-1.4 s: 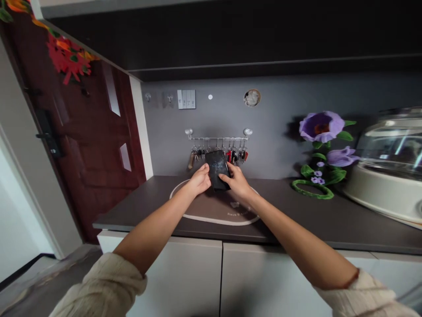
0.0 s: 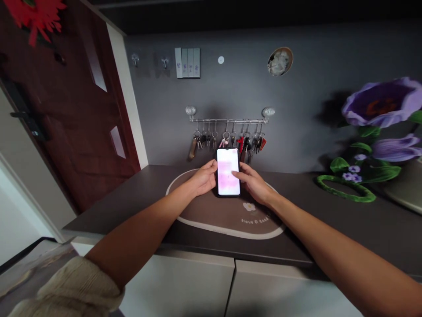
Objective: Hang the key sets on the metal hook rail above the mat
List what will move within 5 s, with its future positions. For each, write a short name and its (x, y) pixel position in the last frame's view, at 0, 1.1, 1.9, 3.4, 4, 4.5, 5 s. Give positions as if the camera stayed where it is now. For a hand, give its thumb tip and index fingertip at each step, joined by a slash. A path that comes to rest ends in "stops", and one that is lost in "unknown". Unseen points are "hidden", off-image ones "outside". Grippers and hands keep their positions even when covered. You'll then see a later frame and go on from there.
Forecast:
right hand: (235, 172)/(231, 162) (225, 184)/(234, 156) (232, 179)/(229, 157) (235, 173)/(233, 155) (237, 172)/(234, 155) (238, 170)/(235, 154) (238, 170)/(243, 148)

